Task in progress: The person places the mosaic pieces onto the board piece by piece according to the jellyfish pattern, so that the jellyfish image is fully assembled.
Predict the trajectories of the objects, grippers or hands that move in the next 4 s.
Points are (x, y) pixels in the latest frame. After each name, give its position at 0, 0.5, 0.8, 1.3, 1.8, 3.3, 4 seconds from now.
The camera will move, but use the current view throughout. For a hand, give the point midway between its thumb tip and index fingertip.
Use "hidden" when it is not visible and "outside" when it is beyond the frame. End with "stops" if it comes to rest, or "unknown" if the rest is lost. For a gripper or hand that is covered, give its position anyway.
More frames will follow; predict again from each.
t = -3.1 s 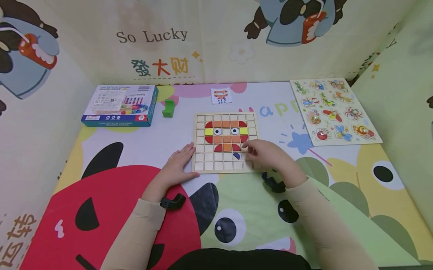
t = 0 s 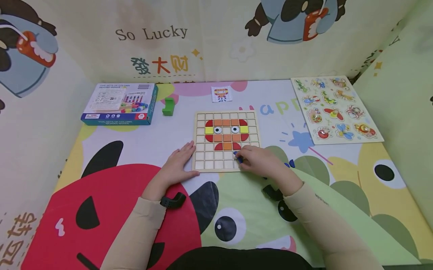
blue semicircle mosaic piece: (277, 168) (277, 168) (277, 168) (277, 168) (276, 168) (272, 167) (236, 154)
right hand: (239, 163) (237, 165) (238, 164) (277, 156) (280, 166) (271, 170) (234, 158)

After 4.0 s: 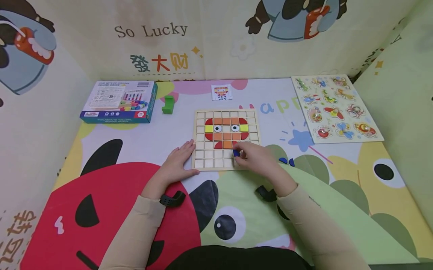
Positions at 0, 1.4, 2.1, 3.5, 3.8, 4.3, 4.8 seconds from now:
blue semicircle mosaic piece: (283, 160) (283, 160) (283, 160) (272, 162) (272, 162) (270, 160) (238, 156)
blue semicircle mosaic piece: (292, 162) (292, 162) (291, 162) (278, 164) stops
right hand: (234, 157) (247, 148) (294, 163) (277, 166) (274, 164) (271, 162) (239, 160)

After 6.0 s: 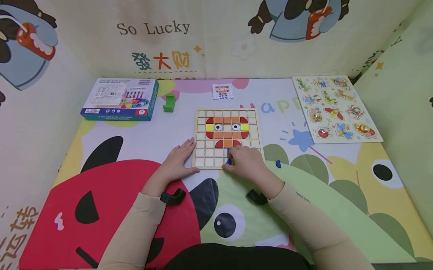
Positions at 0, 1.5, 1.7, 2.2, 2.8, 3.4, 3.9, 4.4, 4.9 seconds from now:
right hand: (228, 165) (235, 163) (232, 163) (229, 165) (233, 165) (282, 166) (281, 162) (287, 164) (278, 164)

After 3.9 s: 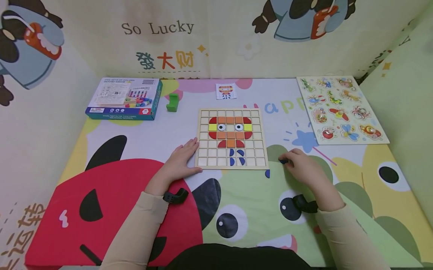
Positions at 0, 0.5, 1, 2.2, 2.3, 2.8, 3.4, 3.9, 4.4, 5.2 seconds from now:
blue semicircle mosaic piece: (283, 161) (285, 161) (281, 162) (225, 151) (225, 151) stops
blue semicircle mosaic piece: (267, 174) (267, 174) (267, 174) (267, 174) (267, 174) (267, 174) (267, 174) (267, 174) (272, 171) (279, 166)
right hand: (285, 163) (291, 165) (281, 165) (224, 152) (224, 153) (223, 154) (255, 150) (271, 177) (273, 174) (284, 169)

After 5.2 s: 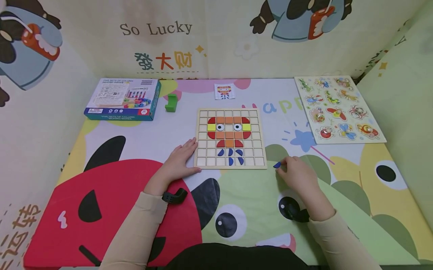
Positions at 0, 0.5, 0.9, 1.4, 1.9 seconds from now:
blue semicircle mosaic piece: (277, 165) (277, 165) (278, 163) (231, 156) (224, 160)
right hand: (282, 169) (279, 167) (277, 165) (230, 159) (224, 164)

